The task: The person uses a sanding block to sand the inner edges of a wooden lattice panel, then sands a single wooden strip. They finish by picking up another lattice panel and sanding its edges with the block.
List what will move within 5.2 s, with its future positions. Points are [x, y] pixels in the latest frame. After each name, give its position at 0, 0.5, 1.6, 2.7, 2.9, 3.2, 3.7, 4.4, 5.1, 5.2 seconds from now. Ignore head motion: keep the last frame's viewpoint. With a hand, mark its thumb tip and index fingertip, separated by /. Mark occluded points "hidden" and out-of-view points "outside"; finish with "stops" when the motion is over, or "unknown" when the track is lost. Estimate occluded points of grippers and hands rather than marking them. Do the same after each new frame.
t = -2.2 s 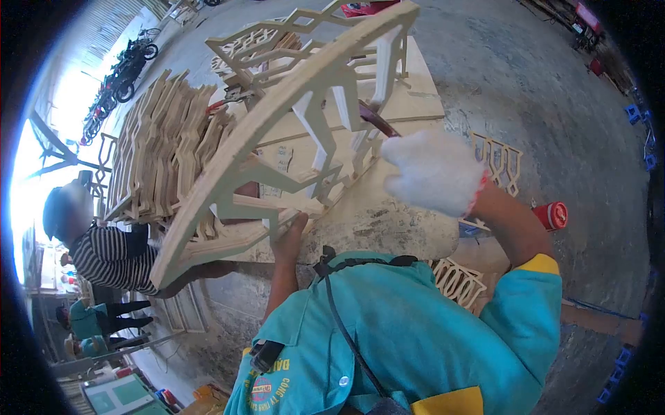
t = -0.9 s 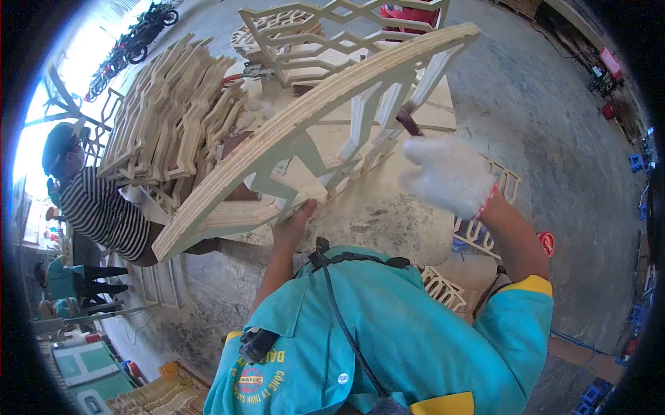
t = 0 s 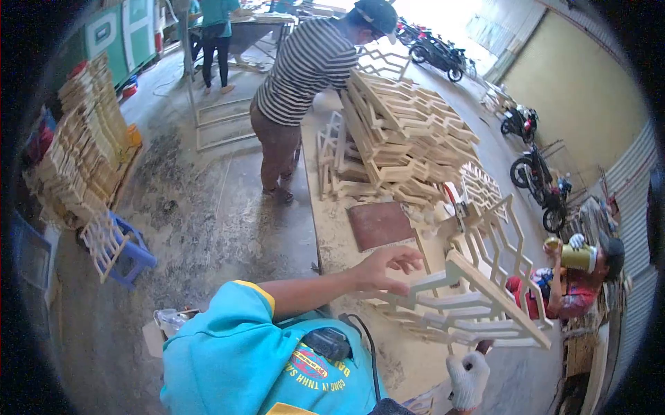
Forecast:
wooden lattice panel: [457, 306] [466, 310] [477, 324] [486, 317] [487, 322] [490, 315] [488, 315] [469, 314] [475, 334] [475, 335]
dark red sanding block: [479, 353] [484, 362] [479, 348] [473, 337] [482, 339] [473, 337] [475, 336] [496, 337] [447, 345] [433, 334]
left hand: [411, 289]/[419, 261] [453, 294]/[443, 298] [457, 306]/[443, 311] [462, 313]/[444, 320] [458, 323]/[446, 327] [456, 317]/[442, 323] [457, 317]/[439, 320] [423, 319]/[427, 310] [428, 332]/[436, 327] [423, 332]/[430, 330]
right hand: [455, 361]/[465, 369] [461, 370]/[460, 375] [450, 361]/[455, 370] [448, 354]/[458, 358] [457, 352]/[466, 358] [447, 355]/[457, 357] [450, 356]/[457, 359] [467, 347]/[473, 355] [413, 370]/[422, 376] [405, 357]/[413, 365]

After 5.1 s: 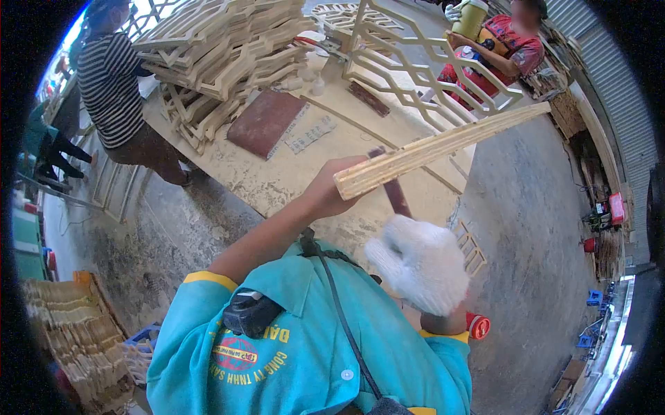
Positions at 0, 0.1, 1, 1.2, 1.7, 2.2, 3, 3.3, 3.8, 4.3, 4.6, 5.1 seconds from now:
wooden lattice panel: [431, 150] [433, 151] [437, 148] [440, 145] [444, 150] [426, 138] [395, 162] [390, 159] [370, 151] [364, 162] [377, 164] [396, 191]
dark red sanding block: [395, 192] [367, 191] [363, 202] [355, 203] [417, 168] [465, 151] [438, 169] [444, 174] [425, 160] [431, 185] [440, 191] [444, 213]
left hand: [375, 185]/[380, 173] [371, 188]/[377, 180] [375, 198]/[380, 186] [370, 205]/[377, 194] [377, 194]/[387, 179] [401, 133]/[387, 113] [405, 157]/[400, 143] [413, 155]/[410, 140] [392, 159]/[387, 141] [407, 177]/[400, 160] [403, 173]/[404, 155] [405, 187]/[405, 167]
right hand: [375, 251]/[395, 249] [355, 242]/[375, 242] [363, 258]/[387, 252] [359, 254]/[378, 245] [381, 230]/[396, 222] [418, 209]/[434, 195] [427, 192]/[428, 198] [432, 189]/[432, 195] [401, 186]/[403, 195] [415, 206]/[412, 217] [424, 202]/[411, 209] [420, 223]/[410, 232]

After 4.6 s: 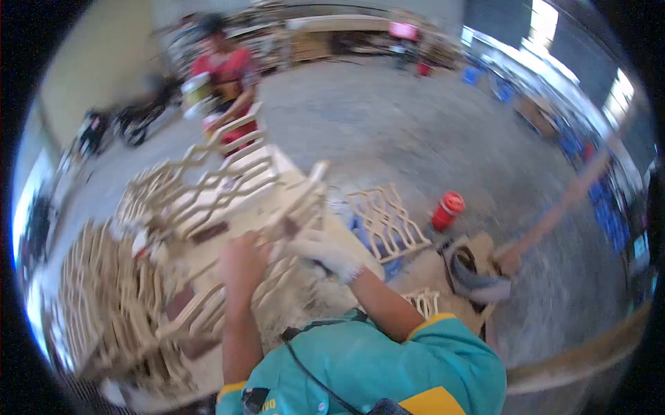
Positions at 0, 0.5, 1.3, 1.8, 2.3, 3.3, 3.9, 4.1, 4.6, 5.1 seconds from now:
wooden lattice panel: [255, 265] [279, 261] [284, 258] [249, 279] [237, 302] [247, 289] [247, 295] [245, 294] [241, 291] [235, 291]
dark red sanding block: [291, 228] [304, 236] [318, 223] [289, 246] [283, 265] [255, 188] [257, 197] [258, 197] [255, 195] [254, 191]
left hand: [269, 248]/[257, 240] [278, 253]/[263, 246] [276, 257]/[263, 246] [277, 261]/[276, 261] [277, 257]/[273, 253] [272, 253]/[261, 244] [257, 258]/[261, 250] [253, 257]/[252, 253] [253, 255]/[250, 256] [250, 255]/[246, 255]
right hand: [293, 245]/[297, 255] [302, 258]/[309, 266] [300, 258]/[311, 262] [308, 265]/[312, 271] [289, 269]/[302, 280] [245, 232]/[256, 231] [256, 254]/[267, 245] [255, 255]/[267, 244] [253, 253]/[262, 238] [251, 248]/[260, 235]

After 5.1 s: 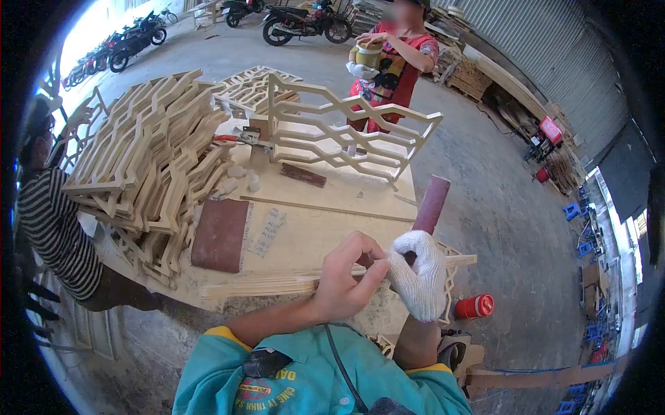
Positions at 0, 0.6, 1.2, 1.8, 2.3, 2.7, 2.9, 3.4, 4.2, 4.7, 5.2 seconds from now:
wooden lattice panel: [338, 280] [332, 279] [335, 275] [350, 265] [346, 264] [340, 263] [336, 262] [342, 256] [332, 243] stops
dark red sanding block: [428, 212] [444, 216] [385, 270] [440, 299] [425, 262] [432, 272] [419, 284] [386, 276] [385, 269] [379, 266] [396, 266]
left hand: [382, 263]/[378, 260] [375, 258]/[372, 260] [389, 267]/[386, 267] [383, 265]/[385, 249] [379, 261]/[380, 252] [354, 266]/[347, 246] [345, 265]/[331, 251] [346, 243]/[328, 231] [337, 217]/[330, 204] [336, 218]/[327, 207] [338, 221]/[327, 209]
right hand: [384, 255]/[399, 250] [395, 261]/[409, 254] [373, 320]/[383, 271] [431, 342]/[432, 333] [400, 301]/[407, 298] [424, 294]/[425, 303] [421, 311]/[421, 319] [391, 297]/[394, 304] [386, 288]/[387, 293] [394, 270]/[396, 283] [407, 270]/[402, 280]

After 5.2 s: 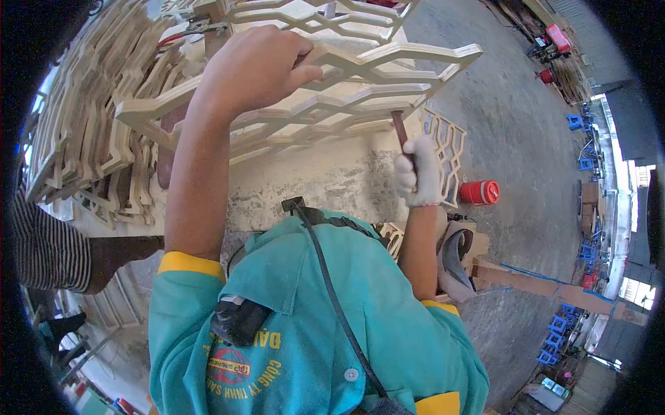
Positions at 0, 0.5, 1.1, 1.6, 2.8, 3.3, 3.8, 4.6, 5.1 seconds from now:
wooden lattice panel: [306, 106] [283, 114] [295, 111] [293, 108] [295, 105] [296, 104] [287, 105] [290, 106] [289, 113]
dark red sanding block: [402, 135] [386, 135] [394, 133] [399, 133] [386, 136] [390, 137] [397, 133] [406, 146] [387, 145]
left hand: [314, 71]/[296, 59] [313, 76]/[291, 65] [314, 74]/[293, 63] [311, 71]/[284, 69] [314, 75]/[287, 69] [316, 73]/[287, 68] [321, 81]/[295, 75] [297, 84]/[279, 60] [295, 86]/[278, 58]
right hand: [417, 140]/[412, 152] [404, 141]/[396, 151] [416, 135]/[402, 146] [409, 142]/[405, 151] [403, 147]/[399, 159] [405, 147]/[401, 156] [409, 144]/[413, 154] [395, 140]/[396, 161] [388, 142]/[394, 167]

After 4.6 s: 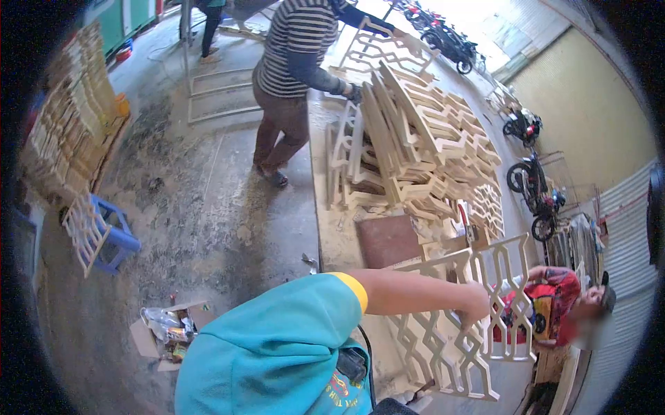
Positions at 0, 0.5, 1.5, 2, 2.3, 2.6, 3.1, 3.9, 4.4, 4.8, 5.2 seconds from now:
wooden lattice panel: [442, 332] [437, 332] [431, 334] [433, 335] [431, 338] [430, 337] [427, 340] [435, 341] [440, 352] stops
dark red sanding block: [418, 396] [423, 386] [415, 388] [468, 402] [532, 387] [525, 358] [529, 365] [521, 366] [525, 374] stops
left hand: [457, 334]/[466, 318] [456, 333]/[468, 318] [453, 330]/[461, 323] [456, 328]/[463, 322] [454, 330]/[460, 326] [448, 337]/[456, 328] [451, 334]/[457, 328] [436, 357]/[438, 335] [443, 348]/[447, 333] stops
right hand: [418, 389]/[406, 394] [425, 386]/[411, 395] [421, 388]/[409, 400] outside/[437, 407] [500, 397]/[500, 390] [496, 367]/[498, 365] [502, 378]/[508, 371] [509, 375]/[503, 376] stops

